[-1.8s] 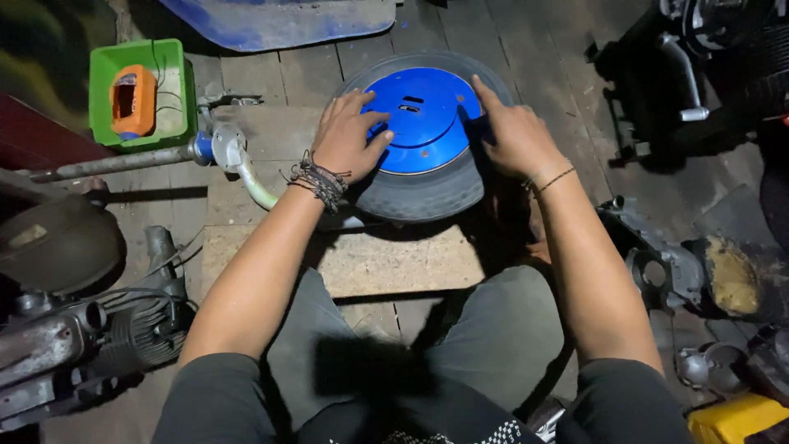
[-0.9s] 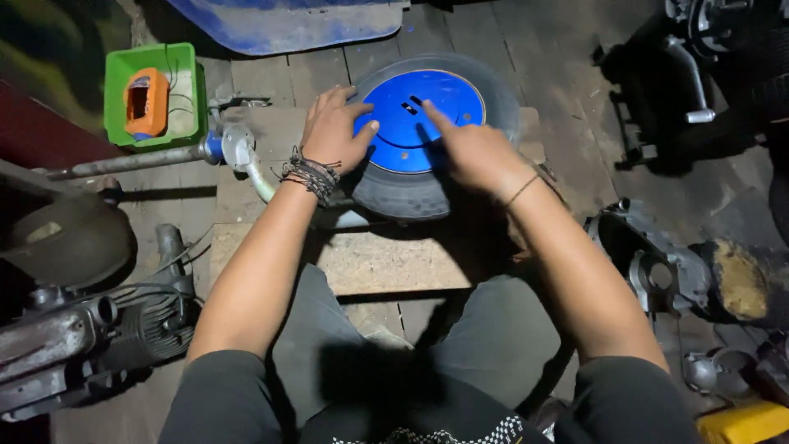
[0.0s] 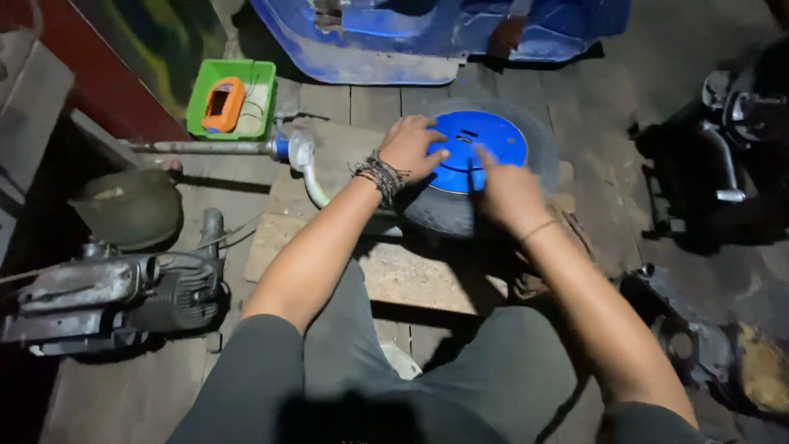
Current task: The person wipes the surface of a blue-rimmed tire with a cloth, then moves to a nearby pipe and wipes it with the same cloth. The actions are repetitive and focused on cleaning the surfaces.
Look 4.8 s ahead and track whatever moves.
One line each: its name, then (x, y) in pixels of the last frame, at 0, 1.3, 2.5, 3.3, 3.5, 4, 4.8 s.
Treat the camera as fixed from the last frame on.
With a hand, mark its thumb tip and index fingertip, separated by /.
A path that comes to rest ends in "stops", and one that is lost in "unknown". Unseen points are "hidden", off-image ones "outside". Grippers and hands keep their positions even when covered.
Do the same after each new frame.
left hand: (446, 153)/(446, 140) (454, 173)/(458, 160) (446, 168)/(447, 155) (449, 167)/(450, 155) (453, 171)/(454, 156) stops
right hand: (481, 198)/(482, 152) (519, 166)/(524, 111) (511, 178)/(520, 114) (505, 178)/(513, 113) (494, 192)/(492, 127) (486, 199)/(473, 138) (509, 182)/(506, 119)

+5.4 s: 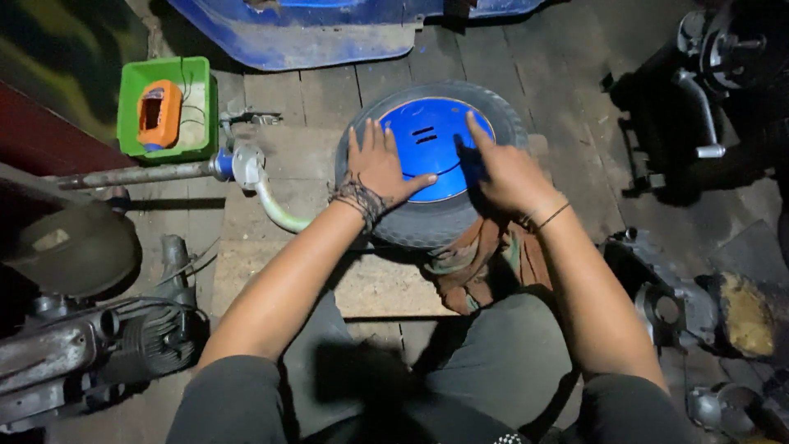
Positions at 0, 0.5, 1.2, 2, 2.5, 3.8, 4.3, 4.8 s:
brown and green cloth: (488, 261) (488, 261) (488, 261) (488, 261) (488, 261) (512, 251) (519, 255) (519, 263)
left hand: (437, 178)/(387, 131) (379, 148)/(356, 95) (399, 170)/(361, 98) (391, 159)/(344, 96) (446, 185)/(450, 147) (431, 183)/(430, 151) (403, 147)/(396, 120) (411, 146)/(409, 121)
right hand: (484, 188)/(473, 119) (472, 197)/(454, 127) (467, 179)/(450, 117) (502, 176)/(481, 127) (548, 145)/(559, 83) (532, 167)/(528, 139) (564, 175)/(588, 167) (505, 232)/(543, 239)

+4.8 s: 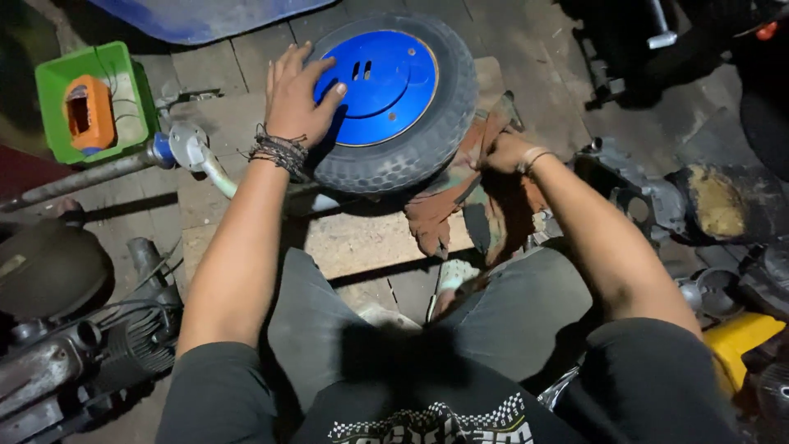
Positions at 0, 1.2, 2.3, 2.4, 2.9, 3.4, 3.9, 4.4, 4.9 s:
brown and green cloth: (481, 191) (459, 178) stops
small thin metal tool: hidden hidden hidden hidden hidden (281, 214) (281, 218) (214, 158) (211, 145)
left hand: (341, 86)/(335, 59) (372, 121)/(369, 101) (191, 158)/(165, 135) (203, 175)/(188, 155) (272, 230)/(266, 216) (283, 231)/(277, 222) (260, 231)/(263, 229) (229, 163)/(230, 167) (179, 162)/(191, 174)
right hand: (464, 163)/(502, 162) (478, 84)/(475, 68) (358, 114)/(347, 89) (336, 131)/(326, 106) (288, 161)/(277, 137) (312, 117)/(304, 97) (313, 115)/(302, 90) (258, 190)/(217, 169) (218, 134)/(230, 137)

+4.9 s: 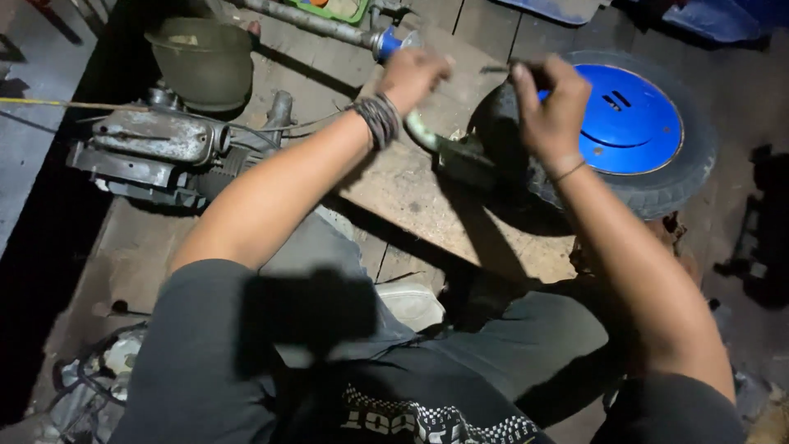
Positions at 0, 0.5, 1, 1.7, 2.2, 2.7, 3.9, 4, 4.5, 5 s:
small thin metal tool: (499, 69) (431, 29) (421, 50) (409, 64) (427, 58) (422, 43) (413, 63) (409, 79) (414, 75) (415, 78)
left hand: (448, 62)/(447, 79) (382, 37)/(361, 30) (404, 33)/(397, 43) (391, 57)/(391, 59) (396, 59)/(392, 57) (397, 47)/(396, 54) (404, 42)/(400, 63) (406, 41)/(400, 64) (411, 42)/(401, 66) (410, 34)/(397, 63)
right hand: (517, 65)/(518, 74) (425, 35)/(436, 42) (422, 55)/(424, 50) (407, 72)/(409, 69) (428, 60)/(431, 61) (425, 43)/(428, 44) (412, 69)/(414, 69) (407, 80)/(410, 81) (415, 80)/(415, 81) (416, 85)/(419, 86)

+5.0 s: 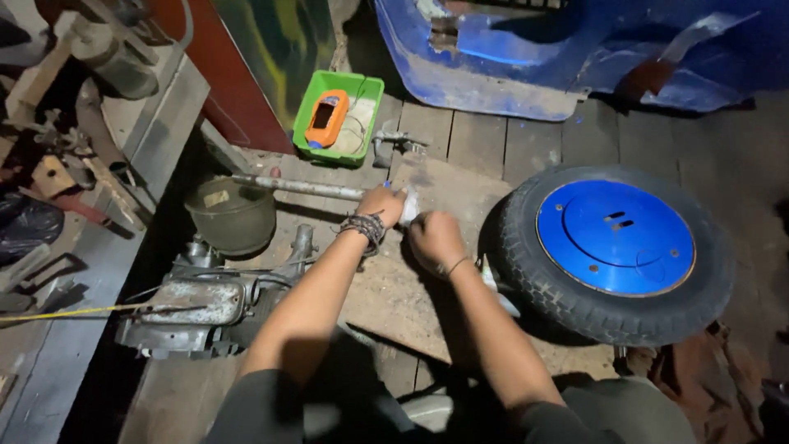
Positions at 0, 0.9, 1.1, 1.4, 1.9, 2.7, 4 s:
small thin metal tool: (413, 220) (406, 224) (423, 194) (410, 217) (405, 216) (417, 189) (421, 187)
right hand: (415, 227)/(418, 224) (407, 230)/(410, 231) (426, 197)/(424, 193) (412, 220)/(414, 216) (405, 224)/(404, 222) (418, 194)/(418, 193) (427, 195)/(428, 194)

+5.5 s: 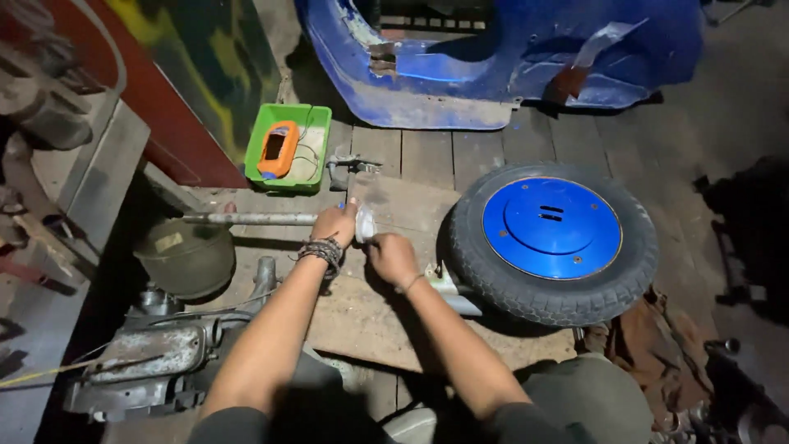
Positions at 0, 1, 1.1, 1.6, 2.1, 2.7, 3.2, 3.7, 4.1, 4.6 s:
small thin metal tool: (367, 242) (377, 210) (382, 210) (385, 206) (369, 218) (374, 227) (389, 209) (380, 202) (381, 202) (376, 207)
right hand: (372, 247)/(372, 242) (384, 206)/(381, 203) (385, 210)/(386, 209) (393, 203)/(395, 203) (368, 223)/(372, 224) (374, 230)/(377, 230) (388, 209)/(392, 210) (386, 202)/(388, 199) (383, 202)/(386, 201) (377, 212)/(379, 209)

